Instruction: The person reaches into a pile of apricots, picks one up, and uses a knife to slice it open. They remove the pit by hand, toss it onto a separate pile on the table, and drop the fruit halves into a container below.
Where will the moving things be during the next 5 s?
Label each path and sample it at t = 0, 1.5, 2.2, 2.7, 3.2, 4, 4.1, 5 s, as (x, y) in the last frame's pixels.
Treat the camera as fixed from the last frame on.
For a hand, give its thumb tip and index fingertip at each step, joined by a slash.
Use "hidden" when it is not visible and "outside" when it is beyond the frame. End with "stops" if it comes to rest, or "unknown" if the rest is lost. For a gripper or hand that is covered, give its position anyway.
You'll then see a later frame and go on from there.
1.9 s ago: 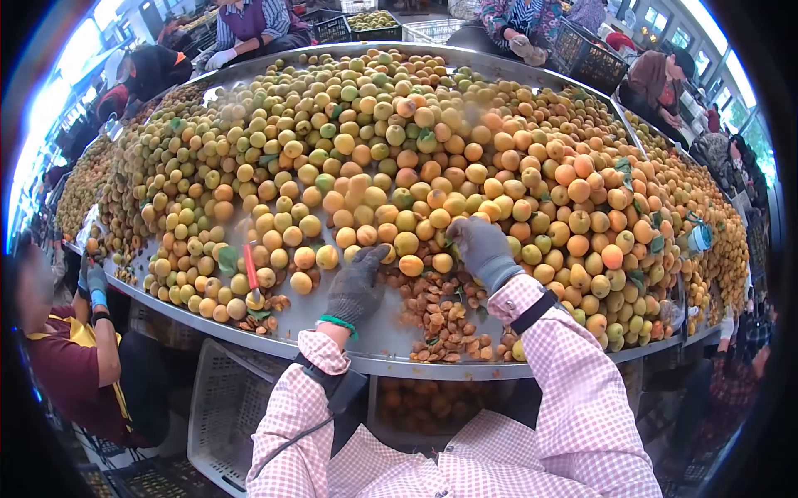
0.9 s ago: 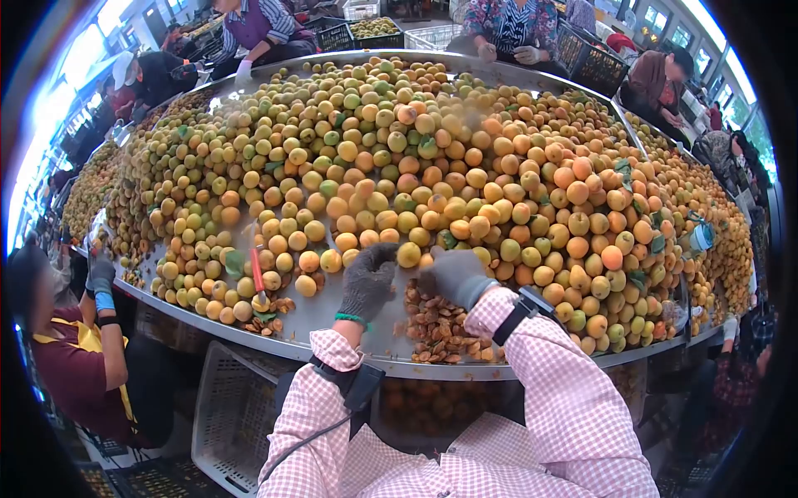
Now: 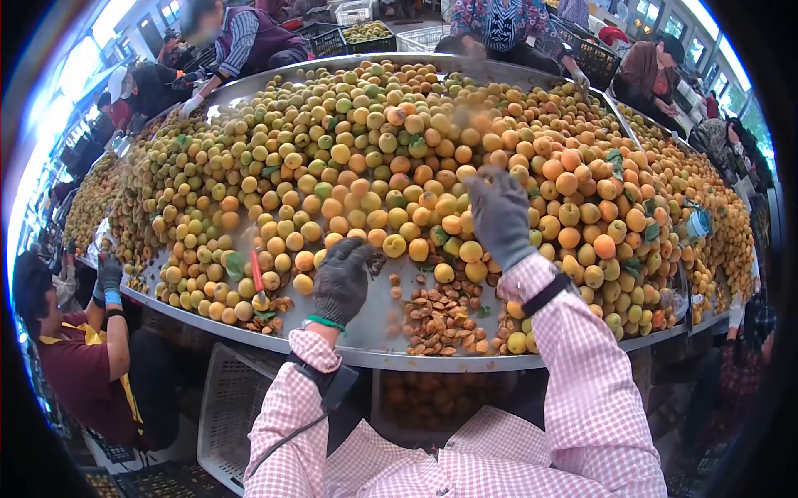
bunch of brown apricot pits: (443, 319) (443, 319) (434, 327) (447, 331) (442, 330) (491, 288) (572, 314) hidden
small yellow apricot: (394, 245) (382, 257) hidden hidden (379, 272) stops
left hand: (367, 273)/(379, 256) (363, 255)/(371, 235) (380, 265)/(387, 252) (400, 293)/(414, 269) (434, 316)/(430, 288) (499, 270)/(492, 269) (584, 293)/(572, 291) (625, 372)/(621, 354)
right hand: (470, 199)/(466, 191) (409, 265)/(395, 246) (451, 311)/(443, 298) (489, 306)/(491, 278) (458, 344)/(462, 297) (464, 298)/(475, 279) (533, 313)/(542, 292) (569, 389)/(568, 385)

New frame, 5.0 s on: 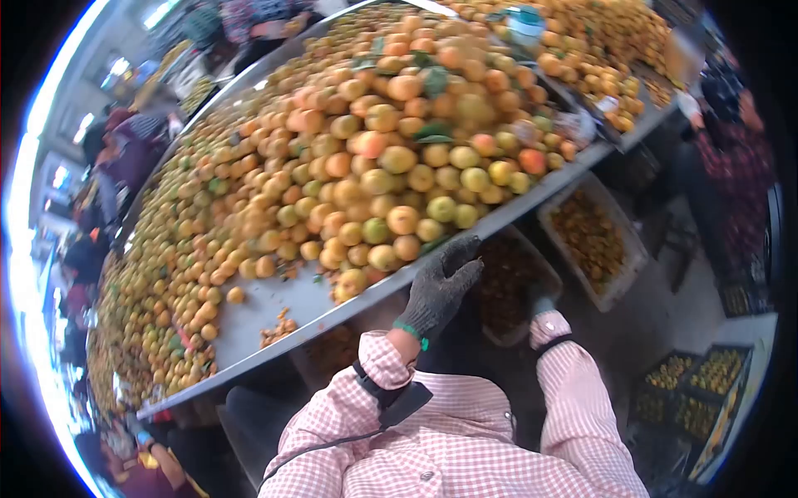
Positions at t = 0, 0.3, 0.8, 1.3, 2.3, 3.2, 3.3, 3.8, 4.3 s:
handful of brown apricot pits: (277, 329) (277, 329) (276, 327) (284, 312) (266, 297) hidden hidden hidden hidden
left hand: (473, 264)/(466, 242) (258, 304)/(251, 286) (266, 327)/(263, 320) (268, 292)/(262, 268) (278, 298)/(273, 284) (368, 271)/(366, 240) (275, 294)/(267, 269) (198, 338)/(174, 333) (191, 341)/(168, 329)
right hand: (524, 282)/(524, 278) (511, 264)/(507, 255) (321, 289)/(318, 277) (292, 290)/(284, 273) (262, 314)/(261, 283) (541, 259)/(552, 245) (525, 253)/(535, 233) (270, 349)/(260, 334) (255, 330)/(252, 316)

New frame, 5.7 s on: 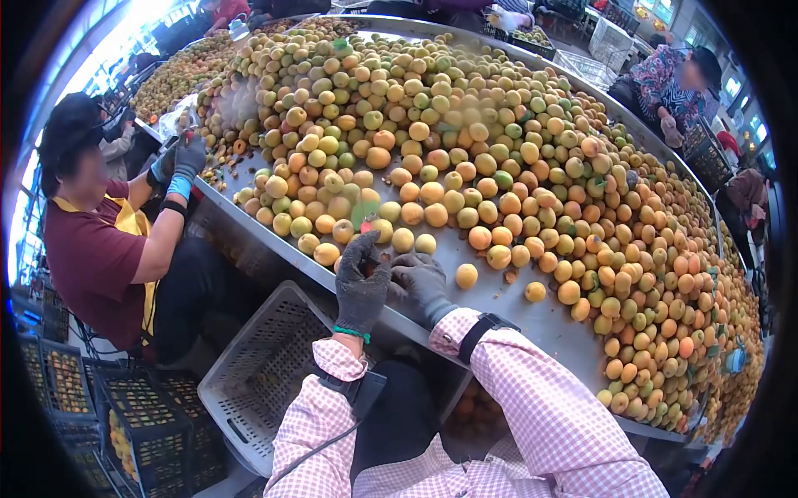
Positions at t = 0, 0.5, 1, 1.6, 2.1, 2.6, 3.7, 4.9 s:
red-handled curved knife: (367, 228) (367, 226) (378, 229) (402, 271) (402, 271) (402, 271) (402, 271) (387, 234)
small bunch of pits and scraps: (379, 265) (387, 259) (463, 313) (544, 367) (537, 351) (595, 345) hidden hidden
left hand: (390, 264)/(379, 235) (386, 263)/(375, 234) (392, 268)/(392, 240) (496, 347)/(517, 319) (544, 361)/(534, 347) (600, 353)/(596, 337) (607, 391)/(616, 370) (392, 244)/(382, 211)
right hand: (389, 287)/(391, 281) (389, 299)/(382, 289) (454, 338)/(445, 329) (578, 400)/(592, 353) (528, 373)/(532, 348) (571, 369)/(583, 341) (617, 471)/(622, 467) (555, 387)/(563, 370)

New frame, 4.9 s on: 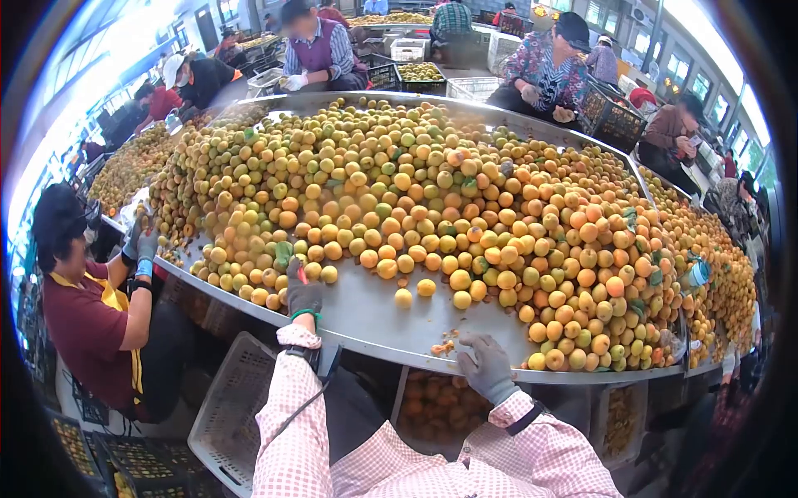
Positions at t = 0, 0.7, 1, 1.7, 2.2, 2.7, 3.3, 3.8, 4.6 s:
red-handled curved knife: (302, 274) (461, 375) (448, 402) (441, 364) (441, 363) (443, 369) (479, 384) (476, 425) (462, 443)
yellow-orange apricot: hidden hidden hidden hidden hidden hidden (515, 375) (513, 434) (498, 447)
left hand: (307, 281)/(293, 257) (464, 380)/(465, 356) (479, 366)/(486, 353) (462, 326)/(459, 320) (457, 322)/(455, 317) (465, 327)/(462, 319) (495, 400)/(488, 377) (483, 446)/(485, 435) (479, 461)/(476, 447)
right hand: (462, 357)/(465, 340) (484, 357)/(470, 354) (500, 354)/(493, 338) (497, 289)/(485, 271) (480, 298)/(477, 284) (481, 331)/(472, 312) (513, 357)/(505, 352) (529, 425)/(514, 419) (497, 449)/(487, 438)

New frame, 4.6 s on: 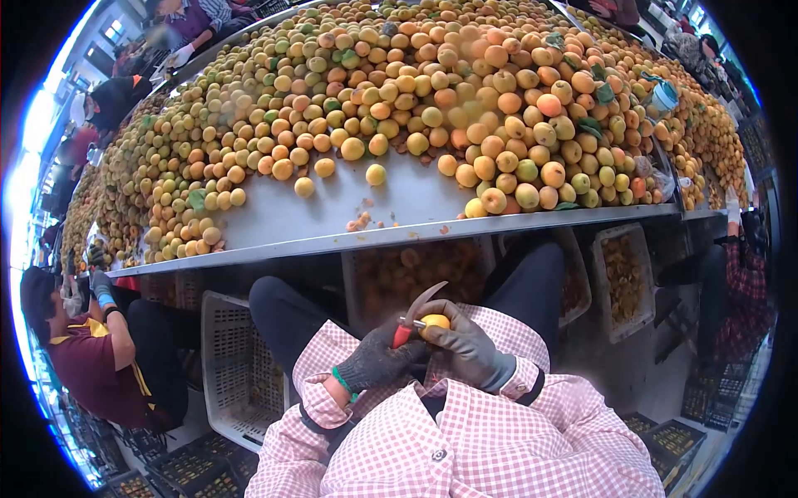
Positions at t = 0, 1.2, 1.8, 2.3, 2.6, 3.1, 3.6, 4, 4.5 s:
red-handled curved knife: (405, 329) (393, 283) (406, 324) (408, 314) (404, 289) (412, 289) (423, 311) (404, 282) (418, 319)
yellow-orange apricot: (435, 325) (486, 271) (464, 300) (456, 296) (447, 275) (436, 270) (446, 292) (472, 279) (480, 294)
left hand: (424, 349)/(422, 330) (409, 303)/(403, 261) (416, 342)/(409, 314) (408, 323)/(407, 305) (410, 302)/(405, 280) (419, 302)/(412, 278) (438, 324)/(425, 294) (421, 308)/(408, 264) (430, 337)/(426, 307)
right hand: (430, 328)/(420, 315) (480, 293)/(473, 255) (441, 332)/(458, 280) (428, 324)/(446, 275) (422, 291)/(439, 249) (438, 281)/(425, 243) (440, 312)/(423, 291) (478, 293)/(463, 247) (448, 329)/(462, 276)

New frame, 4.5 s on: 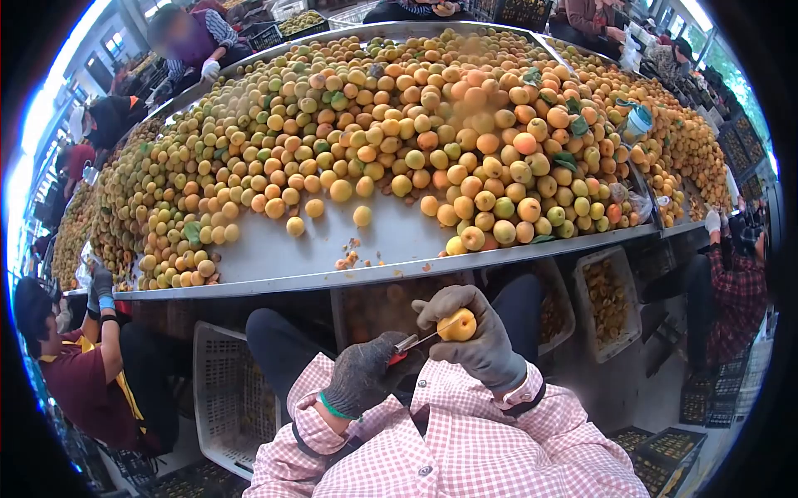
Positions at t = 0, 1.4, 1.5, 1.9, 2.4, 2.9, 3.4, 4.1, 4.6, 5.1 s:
red-handled curved knife: (403, 349) (407, 329) (400, 319) (392, 325) (404, 320) (391, 326) (393, 323) (357, 297) (361, 293) (329, 296)
yellow-orange apricot: (456, 325) (437, 299) (429, 295) (427, 295) (418, 334) (419, 332) (426, 325) (425, 326) (435, 331) (425, 339)
left hand: (414, 365)/(410, 338) (425, 348)/(414, 321) (413, 345)/(403, 319) (398, 343)/(389, 326) (434, 355)/(405, 292) (430, 346)/(422, 305) (426, 336)/(422, 303) (375, 294)/(396, 293) (388, 307)/(381, 288) (370, 296)/(379, 305)
right hand: (429, 356)/(440, 310) (453, 300)/(418, 282) (442, 296)/(413, 279) (444, 286)/(419, 273) (417, 333)/(411, 316) (433, 323)/(411, 305) (428, 318)/(417, 304) (413, 329)/(415, 310) (443, 297)/(417, 321) (395, 343)/(385, 340)

